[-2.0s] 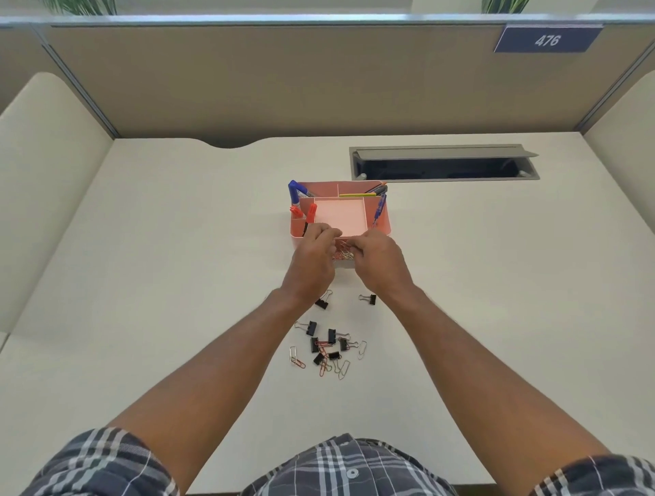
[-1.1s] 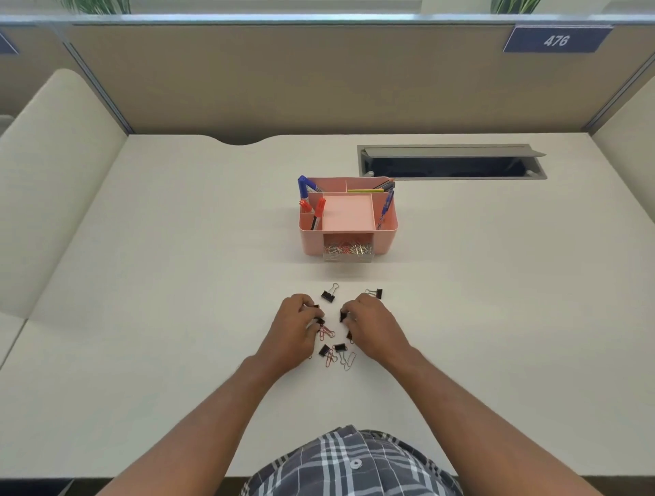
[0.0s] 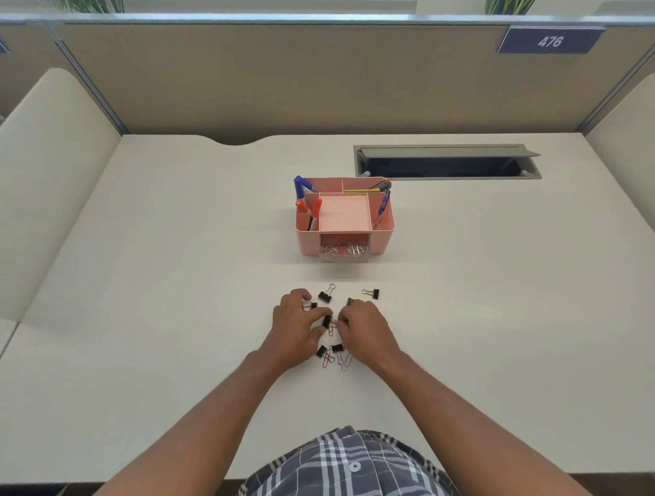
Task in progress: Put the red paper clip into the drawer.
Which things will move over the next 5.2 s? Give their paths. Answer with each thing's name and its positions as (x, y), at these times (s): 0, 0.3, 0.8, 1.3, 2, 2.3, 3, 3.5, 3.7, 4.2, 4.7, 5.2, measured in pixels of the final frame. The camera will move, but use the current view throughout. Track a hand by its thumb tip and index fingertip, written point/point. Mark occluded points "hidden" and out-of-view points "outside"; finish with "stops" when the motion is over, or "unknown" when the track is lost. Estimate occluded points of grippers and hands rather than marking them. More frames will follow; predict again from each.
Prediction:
black binder clip: (347, 335) (347, 335) (347, 335) (347, 335) (347, 335) (347, 335) (347, 335) (347, 335) (348, 331) (376, 308) hidden hidden
black binder clip: (321, 352) (321, 352) (321, 352) (321, 352) (321, 352) (321, 352) (321, 352) (321, 352) (321, 352) (325, 352) (317, 335) (317, 331)
black binder clip: (338, 348) (338, 348) (338, 348) (338, 348) (338, 348) (338, 348) (338, 348) (338, 348) (338, 348) (338, 348) (338, 348) (349, 329)
red paper clip: (305, 356) (305, 356) (305, 356) (304, 345) (316, 326) hidden hidden hidden hidden hidden hidden hidden
red paper clip: (335, 323) (343, 307) hidden hidden hidden hidden hidden hidden hidden hidden hidden hidden
red paper clip: (331, 330) (331, 330) (328, 322) (324, 326) (334, 317) (340, 305) (360, 236) hidden hidden hidden hidden hidden
left hand: (323, 328)/(328, 310) (316, 320)/(321, 307) (294, 341)/(310, 314) (303, 350)/(303, 344) (298, 329)/(308, 330) (304, 310)/(308, 316) (334, 243)/(350, 231) (313, 346)/(327, 332) (307, 363)/(321, 347) (319, 361)/(331, 342) (316, 341)/(317, 329) (314, 361)/(313, 348)
right hand: (342, 318)/(343, 327) (351, 310)/(351, 317) (332, 319)/(339, 323) (338, 323)/(339, 324) (348, 317)/(344, 319) (346, 303)/(339, 304) (367, 237)/(359, 239) (350, 330)/(347, 318) (350, 332)/(342, 325) (379, 311)/(368, 309) (360, 324)/(352, 317) (351, 332)/(348, 328)

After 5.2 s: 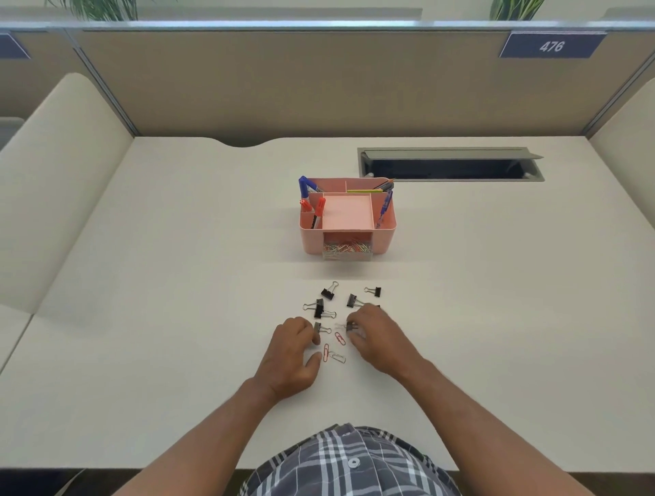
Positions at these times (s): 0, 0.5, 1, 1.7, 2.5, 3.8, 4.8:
black binder clip: (351, 325) (370, 311) stops
red paper clip: (325, 353) (329, 344) (331, 350) (337, 301) (343, 245) hidden hidden
red paper clip: (351, 327) (351, 327) (347, 337) (350, 337) (358, 244) hidden hidden
red paper clip: (340, 339) (340, 339) (340, 339) (340, 339) (340, 339) (343, 336) (343, 248)
silver paper clip: (339, 357) (339, 357) (339, 357) (339, 357) (339, 357) (350, 338) (362, 245)
left hand: (315, 356)/(315, 343) (321, 347)/(322, 346) (331, 353)/(327, 348) (323, 342)/(329, 344) (332, 248)/(342, 246) (340, 335)/(340, 334) (333, 250)/(338, 252)
right hand: (352, 328)/(350, 324) (375, 317)/(370, 308) (358, 334)/(354, 334) (360, 335)/(358, 340) (366, 236)/(360, 239) (365, 336)/(361, 339) (373, 253)/(368, 256)

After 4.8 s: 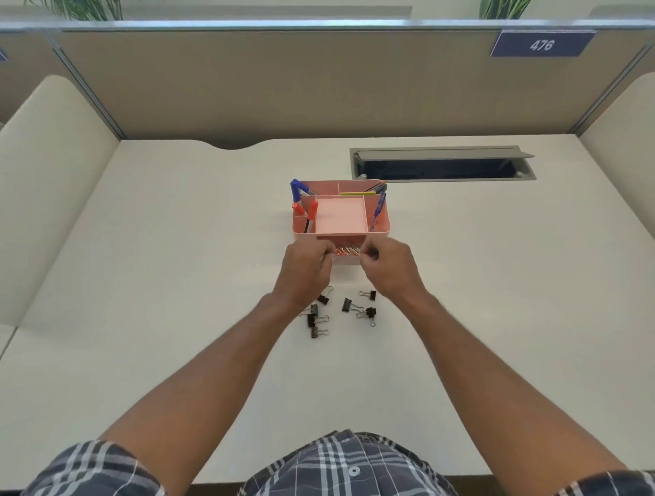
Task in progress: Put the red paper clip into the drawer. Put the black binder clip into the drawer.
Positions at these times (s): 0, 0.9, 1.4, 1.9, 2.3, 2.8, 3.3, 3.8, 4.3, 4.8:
clear drawer of paper clips: (345, 254) (345, 254) (341, 246) (338, 240) stops
smoky translucent drawer: hidden hidden (339, 251) (339, 251) (339, 249) (337, 258) (341, 265) stops
black binder clip: (323, 299) (323, 299) (323, 299) (323, 299) (323, 299) (323, 299) (323, 299) (325, 299) (333, 256) (329, 264)
black binder clip: (372, 296) (372, 296) (372, 296) (372, 296) (372, 296) (372, 296) (372, 296) (369, 298) (354, 255) (350, 265)
left hand: (327, 254)/(332, 257) (314, 269)/(284, 231) (322, 249)/(306, 221) (320, 239)/(303, 225) (306, 272)/(305, 263) (308, 280)/(311, 271) (323, 294)/(316, 282) (325, 300)/(324, 287) (334, 260)/(336, 250) (308, 276)/(323, 263)
right hand: (367, 257)/(363, 260) (367, 262)/(389, 231) (361, 249)/(375, 224) (354, 236)/(372, 223) (348, 271)/(345, 249) (351, 272)/(343, 257) (391, 277)/(381, 266) (373, 301)/(370, 300) (359, 256)/(355, 256) (365, 264)/(358, 263)

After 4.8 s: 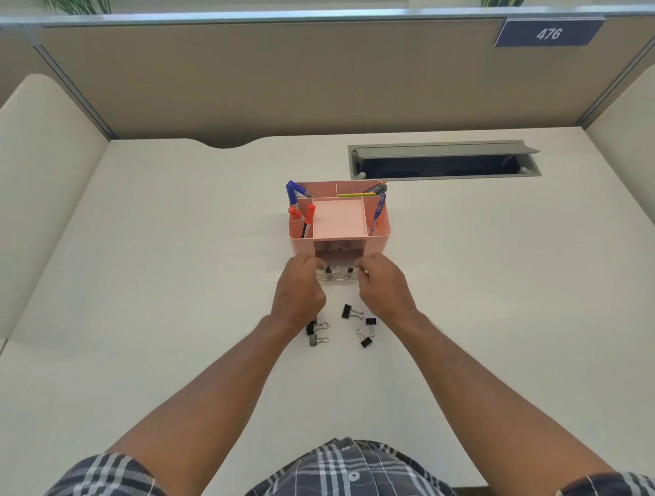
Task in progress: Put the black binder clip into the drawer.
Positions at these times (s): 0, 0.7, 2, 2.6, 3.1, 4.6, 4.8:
black binder clip: (317, 316) (323, 315) (321, 305) (330, 260) stops
black binder clip: (310, 328) (310, 328) (310, 328) (310, 328) (310, 328) (321, 306) (328, 287)
black binder clip: (347, 311) (350, 308) (332, 303) (350, 257) (344, 262) stops
black binder clip: (370, 321) (370, 321) (370, 321) (370, 321) (370, 321) (361, 302) (363, 279)
left hand: (306, 282)/(322, 270) (310, 321)/(315, 313) (319, 305)/(320, 303) (319, 262)/(320, 260) (317, 263)/(322, 256) (321, 304)/(325, 298) (320, 284)/(327, 277)
right hand: (365, 270)/(358, 269) (351, 312)/(351, 303) (334, 307)/(332, 301) (350, 263)/(350, 250) (356, 263)/(344, 258) (356, 304)/(357, 302) (354, 281)/(355, 282)

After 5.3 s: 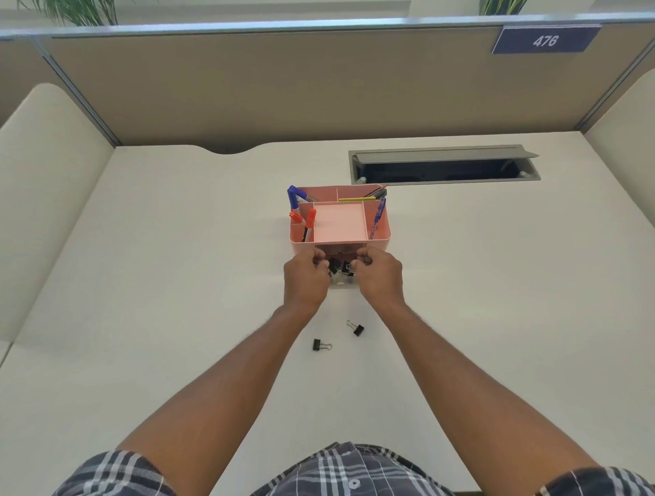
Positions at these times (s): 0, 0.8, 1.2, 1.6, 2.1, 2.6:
black binder clip: (316, 345) (316, 345) (320, 323) (331, 270) hidden hidden
black binder clip: (358, 330) (359, 336) (359, 333) (354, 272) hidden hidden
left hand: (322, 261)/(326, 259) (314, 356)/(324, 335) (320, 330)/(320, 321) (328, 276)/(328, 270) (312, 286)/(301, 262) (329, 271)/(306, 237)
right hand: (359, 262)/(355, 255) (357, 332)/(364, 326) (360, 327)/(361, 328) (354, 269)/(356, 269) (377, 270)/(368, 266) (357, 272)/(375, 238)

